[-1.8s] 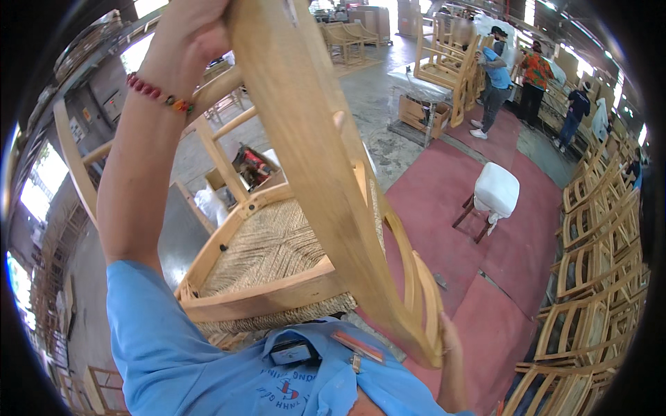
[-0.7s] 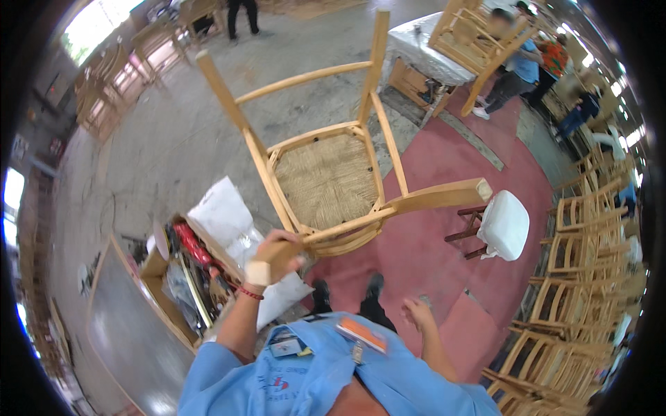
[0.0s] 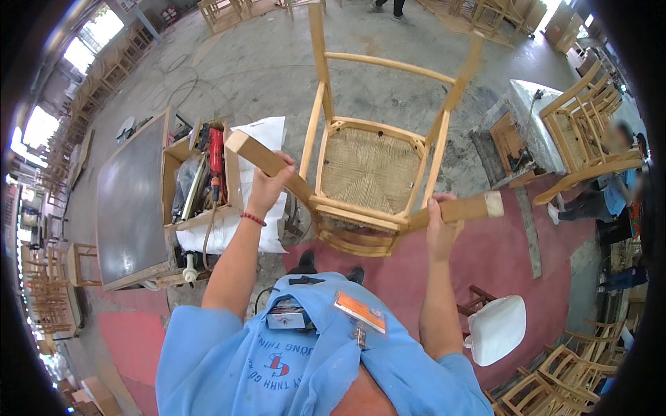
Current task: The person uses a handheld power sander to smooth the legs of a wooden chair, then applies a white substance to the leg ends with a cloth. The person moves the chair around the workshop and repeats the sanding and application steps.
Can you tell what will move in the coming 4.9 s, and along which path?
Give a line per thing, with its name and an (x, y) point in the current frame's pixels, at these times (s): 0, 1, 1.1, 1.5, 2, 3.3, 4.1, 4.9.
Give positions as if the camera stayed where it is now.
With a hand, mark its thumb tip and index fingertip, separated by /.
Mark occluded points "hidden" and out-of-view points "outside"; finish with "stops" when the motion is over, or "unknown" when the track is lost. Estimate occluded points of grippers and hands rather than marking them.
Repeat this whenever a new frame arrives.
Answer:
red power sander with yellow disc: (215, 154) (215, 154) (218, 150) (200, 147) (278, 184) (290, 154) (217, 146) (188, 167)
left hand: (292, 169)/(287, 159) (228, 168)/(215, 168) (231, 170)/(227, 173) (216, 183)/(216, 181) (283, 279)/(298, 251) (288, 164)/(282, 144) (293, 170)/(286, 147) (292, 174)/(285, 153)
right hand: (432, 200)/(436, 197) (440, 219)/(450, 214) (438, 224)/(447, 224) (267, 257)/(278, 228) (239, 221)/(273, 158) (294, 181)/(321, 132) (235, 187)/(240, 116) (191, 212)/(220, 142)

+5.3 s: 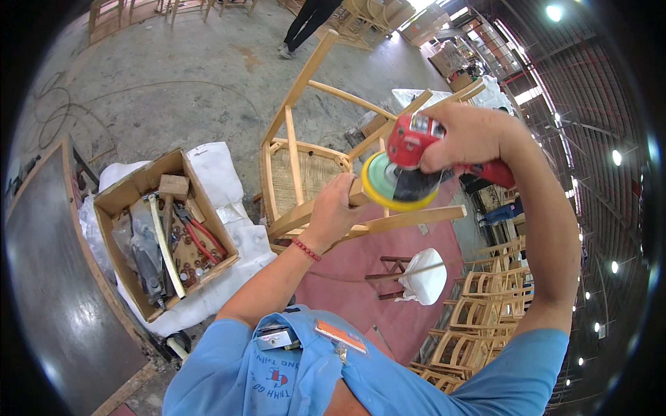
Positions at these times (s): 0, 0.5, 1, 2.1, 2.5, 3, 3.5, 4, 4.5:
red power sander with yellow disc: (421, 146) (419, 156) (431, 168) (496, 205) (492, 201) (491, 190) (480, 120) (450, 92) (449, 91)
left hand: (364, 201)/(358, 182) (367, 204)/(359, 184) (362, 203)/(355, 182) (347, 179)/(346, 180) (344, 178)/(343, 179) (359, 191)/(349, 193) (360, 187)/(352, 202) stops
right hand: (438, 169)/(425, 138) (436, 175)/(421, 143) (441, 174)/(425, 169) (495, 217)/(494, 201) (493, 217)/(491, 199) (492, 202)/(489, 186) (480, 124)/(477, 115) (451, 94)/(450, 92) (450, 93)/(450, 91)

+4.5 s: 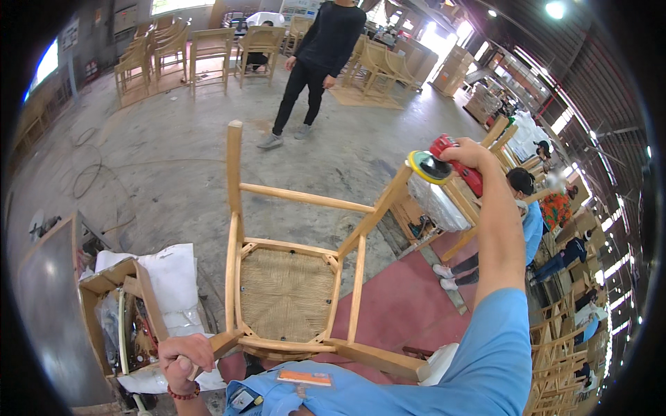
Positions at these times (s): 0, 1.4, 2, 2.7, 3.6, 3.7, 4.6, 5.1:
red power sander with yellow disc: (445, 154) (316, 102) (537, 332) outside (125, 300) (129, 292) (136, 293) (136, 293)
left hand: (185, 363)/(202, 367) (210, 366)/(222, 365) (181, 332)/(200, 332) outside/(276, 406) (142, 311)/(140, 315) (146, 304)/(146, 309) (152, 366)/(140, 350) (164, 404)/(161, 401)
right hand: (445, 157)/(449, 152) (312, 109)/(320, 98) (528, 346)/(537, 313) outside (312, 402)/(314, 403) (310, 403)/(313, 404) (330, 396)/(330, 396) (336, 403)/(335, 402)

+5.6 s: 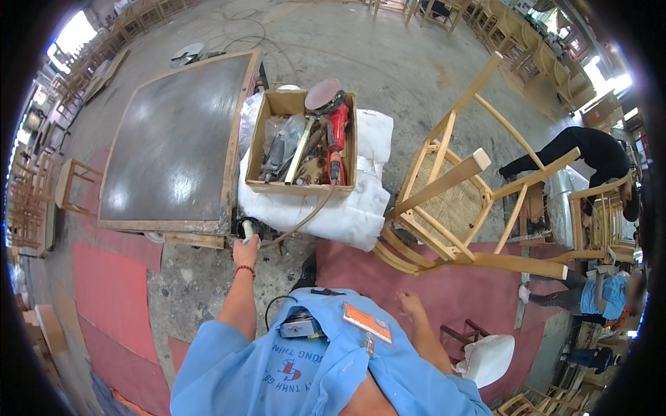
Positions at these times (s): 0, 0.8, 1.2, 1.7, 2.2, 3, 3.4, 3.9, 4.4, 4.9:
white applicator with cloth tip: (249, 231) (336, 228) (462, 289) (441, 295) (554, 228) (495, 140) (510, 123) (516, 152) (532, 153) (586, 287)
left hand: (256, 235)/(243, 240) (312, 241)/(318, 229) (438, 288)/(438, 278) (433, 287)/(424, 285) (467, 187)/(461, 159) (479, 181)/(473, 162) (478, 182)/(470, 164) (476, 184)/(469, 167) (472, 180)/(464, 166) (464, 171)/(459, 164)
right hand: (400, 293)/(398, 295) (420, 298)/(419, 291) (453, 313)/(453, 302) (433, 297)/(440, 281) (528, 223)/(540, 210) (483, 144)/(490, 132) (485, 137)/(492, 125) (489, 162)/(498, 150) (515, 156)/(522, 147) (577, 280)/(580, 279)

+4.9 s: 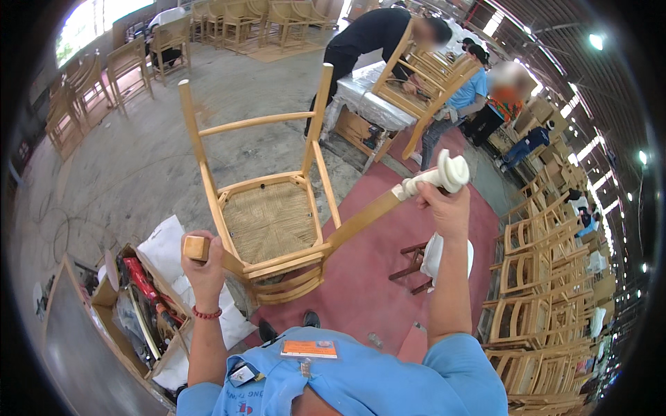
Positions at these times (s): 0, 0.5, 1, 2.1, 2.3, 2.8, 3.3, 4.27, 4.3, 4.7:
white applicator with cloth tip: (435, 178) (426, 166) (434, 184) (346, 99) (353, 59) (341, 52) (344, 53) (186, 67) (186, 64) (198, 59)
left hand: (217, 239)/(209, 239) (216, 241)/(207, 239) (217, 243)/(208, 242) (230, 260)/(222, 245) (192, 250)/(222, 254) (171, 250)/(221, 267) (182, 246)/(222, 267) (187, 251)/(232, 265) stops
right hand: (420, 181)/(424, 174) (407, 175)/(413, 163) (418, 192)/(425, 182) (330, 100)/(334, 99) (337, 59)/(344, 57) (331, 57)/(340, 53) (334, 60)/(340, 58) (183, 74)/(189, 70) (183, 72)/(190, 68) (189, 76)/(195, 72)

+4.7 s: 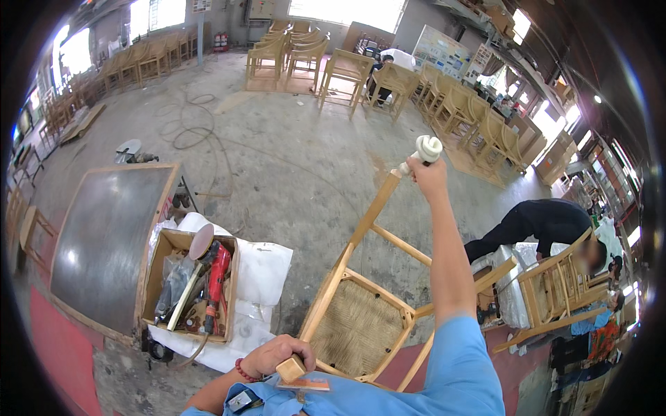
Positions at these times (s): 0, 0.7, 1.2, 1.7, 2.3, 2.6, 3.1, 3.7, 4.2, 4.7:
wooden chair with woven seat: (359, 328) (359, 328) (359, 328) (359, 328) (359, 328) (359, 328) (359, 328) (364, 335) (397, 351) outside
white applicator with cloth tip: (424, 153) (334, 233) (249, 312) (156, 359) (160, 351) (158, 349) (159, 358) (159, 358) (159, 358) hidden
left hand: (284, 345)/(307, 370) (273, 298)/(303, 305) (246, 327)/(248, 316) (160, 370)/(152, 364) (167, 357)/(155, 353) (168, 353)/(151, 350) (236, 380)/(225, 369) (303, 343)/(298, 334) (435, 354)/(434, 345) (533, 404)/(537, 395)
right hand: (406, 162)/(412, 161) (335, 239)/(332, 215) (343, 290)/(343, 267) (332, 394)/(331, 389) (363, 405)/(362, 402) outside outside/(394, 412) (407, 402)/(417, 394) (483, 394)/(491, 387) outside

